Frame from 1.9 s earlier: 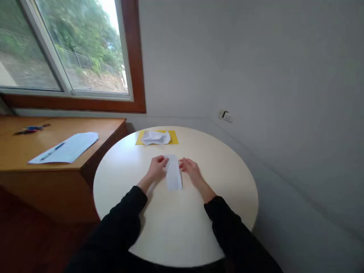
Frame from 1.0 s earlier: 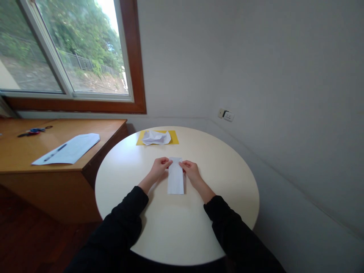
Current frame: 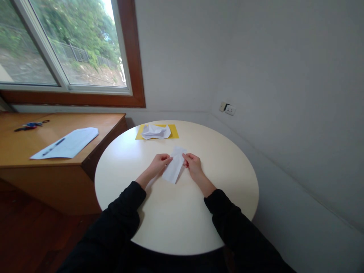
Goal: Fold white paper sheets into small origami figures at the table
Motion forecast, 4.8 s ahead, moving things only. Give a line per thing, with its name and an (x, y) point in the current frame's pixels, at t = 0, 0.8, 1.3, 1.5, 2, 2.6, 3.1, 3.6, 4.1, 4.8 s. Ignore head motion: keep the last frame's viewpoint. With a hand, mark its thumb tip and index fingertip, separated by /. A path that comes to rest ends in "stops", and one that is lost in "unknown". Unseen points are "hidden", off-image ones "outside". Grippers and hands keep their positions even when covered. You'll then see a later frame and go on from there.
folded white paper strip: (175, 166) (179, 152) (177, 149) (176, 147) (176, 147) (177, 147) (177, 148) (175, 149) (175, 151) (175, 152)
left hand: (175, 158)/(171, 164) (164, 147)/(161, 156) (167, 148)/(173, 151) (172, 154)/(173, 154) (172, 155)/(170, 153) (172, 156)/(171, 154) (170, 158)/(173, 156) (171, 162)/(175, 159) (175, 163)/(175, 161) (174, 160)/(173, 158)
right hand: (182, 155)/(186, 161) (188, 149)/(189, 152) (181, 156)/(180, 153) (179, 158)/(178, 155) (176, 161)/(174, 159) (175, 160)/(174, 159) (176, 160)/(176, 159) (180, 157)/(180, 156) (181, 157)/(181, 155) (178, 158)/(178, 157)

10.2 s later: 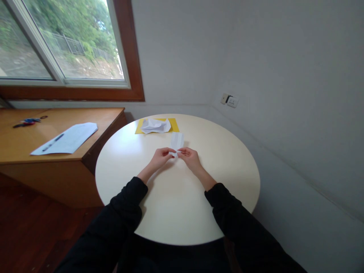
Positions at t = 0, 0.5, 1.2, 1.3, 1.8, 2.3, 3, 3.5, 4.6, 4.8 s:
left hand: (173, 156)/(176, 153) (172, 157)/(177, 153) (176, 156)/(177, 155) (176, 156)/(176, 154) (175, 155)/(175, 155) (176, 155)/(175, 154) (176, 155)/(175, 153) (177, 156)/(175, 153) (175, 154)/(174, 146) (175, 155)/(175, 150)

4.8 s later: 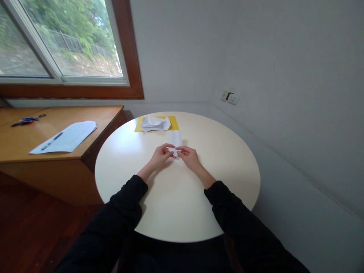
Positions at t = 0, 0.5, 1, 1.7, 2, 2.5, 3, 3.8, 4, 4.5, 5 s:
folded white paper strip: (175, 143) (175, 144) (175, 144) (175, 145) (175, 145) (175, 146) (176, 145) (179, 148) stops
left hand: (174, 153)/(175, 148) (174, 153)/(175, 152) (175, 150)/(173, 148) (174, 152)/(173, 147) (175, 152)/(173, 147) (174, 153)/(173, 146) (173, 153)/(168, 141) (171, 155)/(176, 147) (171, 156)/(174, 145) (178, 157)/(182, 152) (175, 152)/(178, 147)
right hand: (177, 153)/(176, 149) (176, 153)/(175, 152) (175, 154)/(173, 152) (179, 155)/(175, 152) (178, 155)/(174, 153) (177, 155)/(174, 153) (175, 156)/(173, 154) (178, 156)/(173, 151) (176, 159)/(172, 155) (176, 156)/(173, 154) (181, 149)/(184, 142)

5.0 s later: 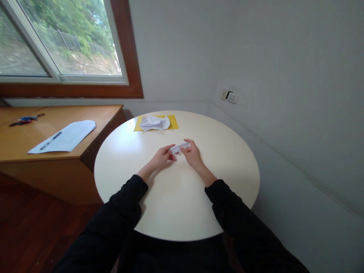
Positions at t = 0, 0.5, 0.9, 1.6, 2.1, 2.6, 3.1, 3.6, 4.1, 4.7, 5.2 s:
left hand: (174, 151)/(177, 146) (173, 151)/(175, 143) (171, 147)/(169, 143) (174, 152)/(174, 148) (172, 153)/(173, 147) (173, 151)/(173, 148) (173, 151)/(173, 146) (174, 150)/(174, 148) (176, 152)/(175, 151) (172, 153)/(174, 154) (173, 150)/(171, 151)
right hand: (181, 148)/(183, 141) (184, 146)/(186, 139) (183, 148)/(185, 140) (177, 153)/(174, 148) (177, 153)/(174, 153) (179, 154)/(174, 154) (177, 152)/(175, 147) (176, 153)/(173, 149) (175, 153)/(173, 152) (175, 153)/(174, 153) (176, 151)/(175, 148)

